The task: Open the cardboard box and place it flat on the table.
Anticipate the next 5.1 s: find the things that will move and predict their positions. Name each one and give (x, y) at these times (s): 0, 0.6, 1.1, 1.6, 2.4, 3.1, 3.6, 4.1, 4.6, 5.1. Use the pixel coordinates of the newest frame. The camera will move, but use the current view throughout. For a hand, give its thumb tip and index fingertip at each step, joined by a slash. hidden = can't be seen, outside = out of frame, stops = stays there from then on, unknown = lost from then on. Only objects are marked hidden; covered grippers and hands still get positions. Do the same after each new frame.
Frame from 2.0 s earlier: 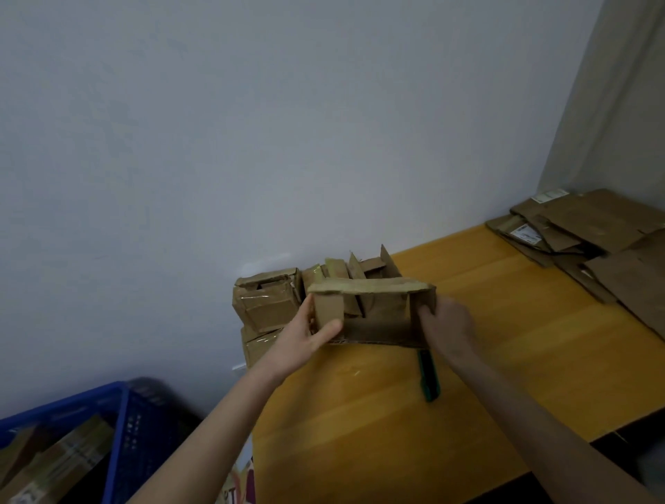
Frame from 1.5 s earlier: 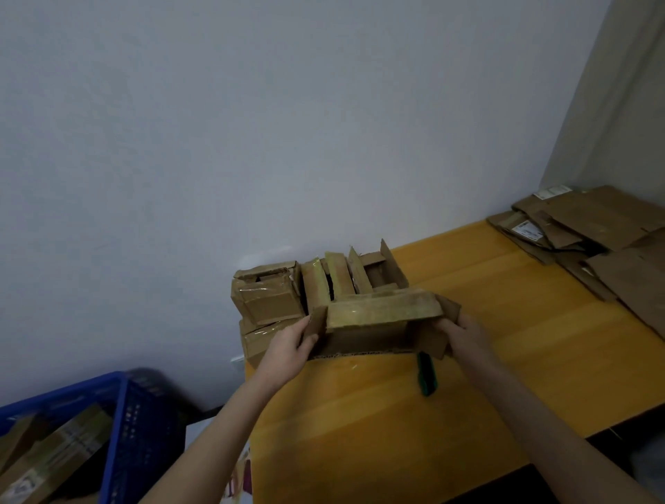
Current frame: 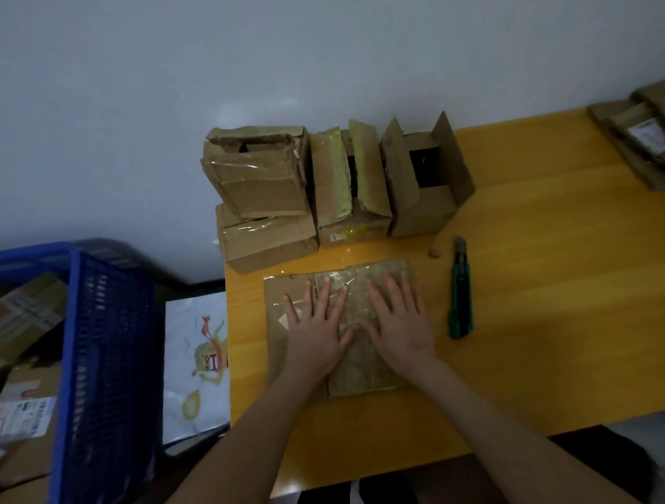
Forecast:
taped cardboard box with pale yellow sticker: (341, 330) (343, 334) (340, 331) (340, 332) (417, 292) outside (635, 150) (622, 170) outside outside
left hand: (356, 321)/(341, 293) (352, 318)/(335, 284) (350, 339)/(332, 302) (351, 334)/(332, 303) (388, 296)/(355, 261) outside (651, 156)/(618, 152) (637, 165)/(607, 160) outside outside/(651, 149)
right hand: (361, 319)/(371, 276) (355, 307)/(358, 274) (357, 318)/(363, 286) (357, 327)/(364, 299) (526, 282)/(518, 275) outside outside outside outside outside

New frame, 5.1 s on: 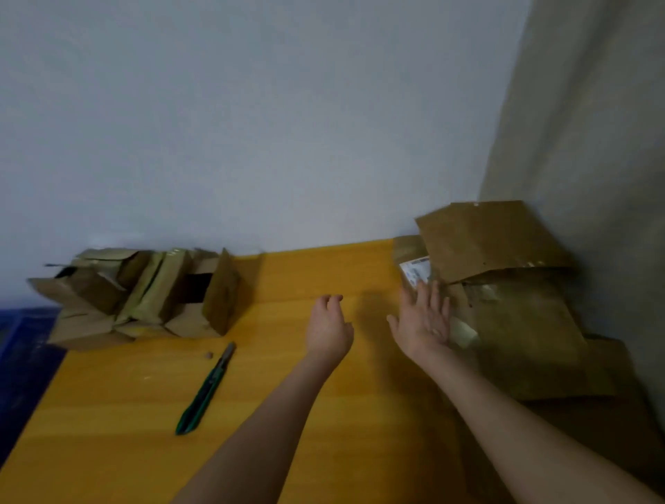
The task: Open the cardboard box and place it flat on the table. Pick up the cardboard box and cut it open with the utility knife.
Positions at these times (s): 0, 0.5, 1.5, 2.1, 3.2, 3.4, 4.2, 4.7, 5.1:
small printed cardboard box with white label: (203, 295) (203, 295) (170, 280) (119, 357) (131, 376) (132, 377) (127, 379) stops
green utility knife: (206, 390) (206, 390) (206, 390) (206, 390) (206, 388) (208, 393) (143, 430) (137, 437) (140, 441)
left hand: (345, 319)/(336, 293) (172, 325)/(173, 299) (138, 324)/(131, 277) (60, 376)/(86, 347) (111, 404)/(129, 347) (115, 407)/(131, 348) (99, 416)/(121, 347) stops
right hand: (388, 311)/(402, 279) (192, 313)/(215, 286) (171, 282)/(158, 297) (84, 313)/(124, 309) (183, 384)/(214, 382) (191, 395)/(211, 392) (120, 427)/(147, 397) (111, 433)/(138, 402) (112, 439)/(137, 425)

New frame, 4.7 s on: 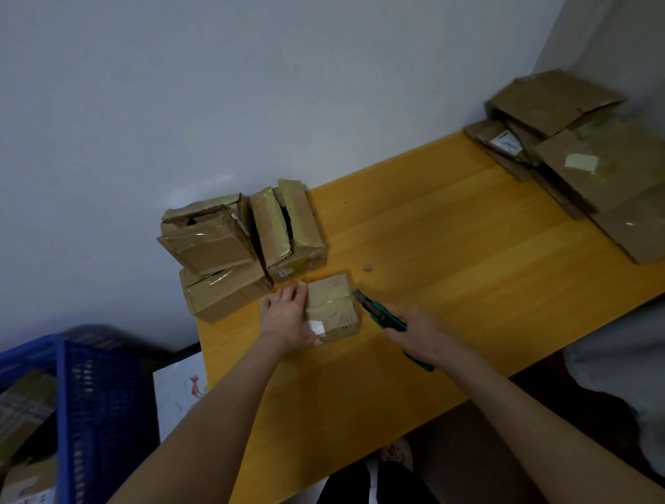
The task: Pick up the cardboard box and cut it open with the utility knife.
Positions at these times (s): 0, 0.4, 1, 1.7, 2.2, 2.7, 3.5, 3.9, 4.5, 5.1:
small printed cardboard box with white label: (312, 311) (312, 310) (323, 328) (327, 322) (324, 310) (327, 309) (321, 285) (323, 280) (331, 283) (312, 267)
green utility knife: (393, 328) (397, 330) (366, 294) (374, 275) (364, 319) (360, 308) (351, 295) (362, 295) (372, 303) (381, 327)
left hand: (323, 338)/(303, 277) (321, 339)/(303, 277) (315, 300)/(296, 307) (314, 307)/(305, 301) (309, 296)/(307, 298) (316, 292)/(310, 290) (307, 268)/(297, 269) (306, 263)/(296, 266) (312, 267)/(303, 263) (305, 248)/(286, 249)
right hand: (384, 325)/(379, 299) (390, 328)/(389, 318) (353, 294)/(352, 299) (362, 277)/(359, 283) (352, 323)/(358, 301) (352, 309)/(352, 273) (343, 287)/(344, 262) (350, 290)/(347, 261) (359, 295)/(360, 264) (363, 315)/(360, 288)

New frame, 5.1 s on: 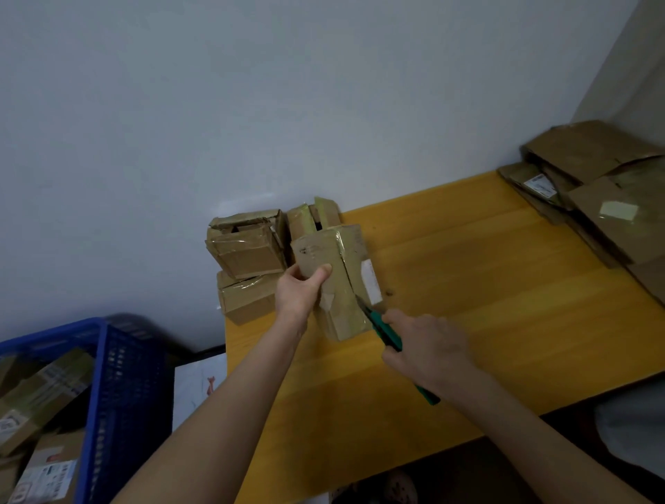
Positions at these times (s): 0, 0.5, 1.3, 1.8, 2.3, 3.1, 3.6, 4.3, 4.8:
small printed cardboard box with white label: (338, 282) (318, 260) (347, 321) (339, 320) (338, 321) (337, 320) (336, 319) (334, 313) (352, 321)
green utility knife: (397, 348) (404, 307) (401, 291) (407, 303) (420, 327) (417, 333) (430, 343) (407, 286) (410, 301)
left hand: (334, 263)/(316, 263) (305, 244)/(296, 259) (353, 327)/(353, 323) (356, 350)/(354, 286) (356, 349)/(350, 287) (357, 347)/(345, 287) (357, 347)/(344, 287) (340, 317)/(319, 287) (352, 321)/(326, 288)
right hand: (382, 330)/(381, 305) (397, 305)/(395, 283) (401, 294)/(404, 295) (403, 310)/(405, 308) (415, 337)/(414, 327) (405, 338)/(407, 325) (416, 349)/(420, 337) (399, 296)/(415, 289) (358, 321)/(366, 328)

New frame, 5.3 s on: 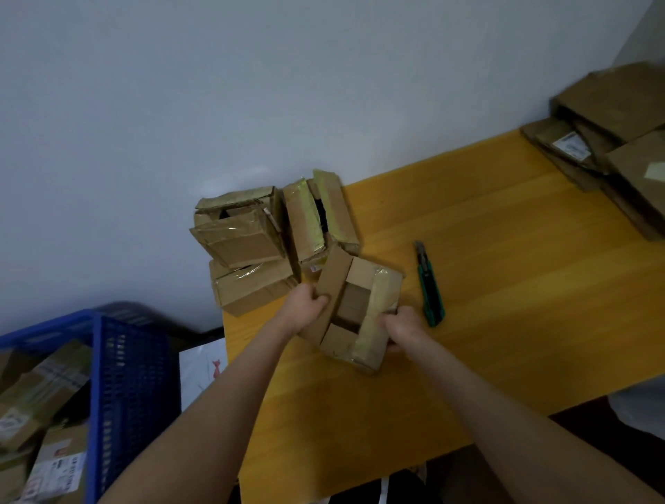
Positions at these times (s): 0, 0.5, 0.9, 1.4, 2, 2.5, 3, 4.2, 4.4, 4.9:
small printed cardboard box with white label: (353, 309) (361, 310) (345, 315) (341, 326) (345, 260) (357, 221) (338, 269) (350, 275) (356, 282) (378, 301)
left hand: (325, 296)/(325, 304) (332, 299)/(329, 299) (299, 297)/(303, 297) (317, 290)/(319, 283) (260, 266)/(273, 268) (257, 264)/(278, 265) (260, 248)/(274, 241) (277, 264)/(287, 264) (274, 287)/(287, 285) (320, 341)/(330, 313)
right hand: (378, 316)/(383, 317) (375, 315)/(395, 310) (378, 322)/(387, 316) (387, 301)/(388, 300) (419, 259)/(409, 246) (500, 200)/(407, 229) (390, 300)/(394, 206) (409, 271)/(406, 267) (433, 246)/(416, 256) (421, 287)/(418, 280)

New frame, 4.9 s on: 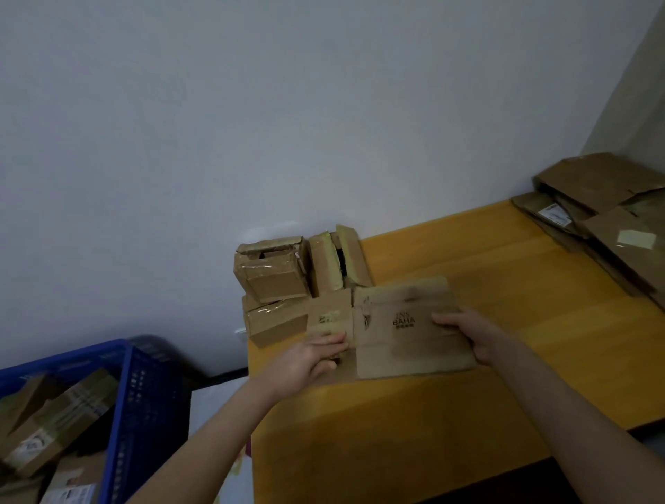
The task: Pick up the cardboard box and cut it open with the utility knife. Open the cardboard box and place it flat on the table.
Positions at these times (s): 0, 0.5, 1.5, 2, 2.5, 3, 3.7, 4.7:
small printed cardboard box with white label: (391, 330) (362, 376) (359, 377) (359, 378) (360, 377) (394, 354) (611, 240) outside
left hand: (342, 362)/(350, 340) (320, 388)/(291, 373) (364, 375)/(349, 355) (363, 376)/(344, 357) (360, 374)/(342, 353) (378, 341)/(361, 317) (540, 252)/(525, 249) (560, 223)/(541, 209)
right hand: (427, 319)/(424, 316) (398, 361)/(412, 348) (366, 368)/(369, 344) (366, 369)/(370, 345) (391, 373)/(395, 337) (439, 342)/(442, 329) (664, 208)/(660, 204) (587, 215)/(581, 196)

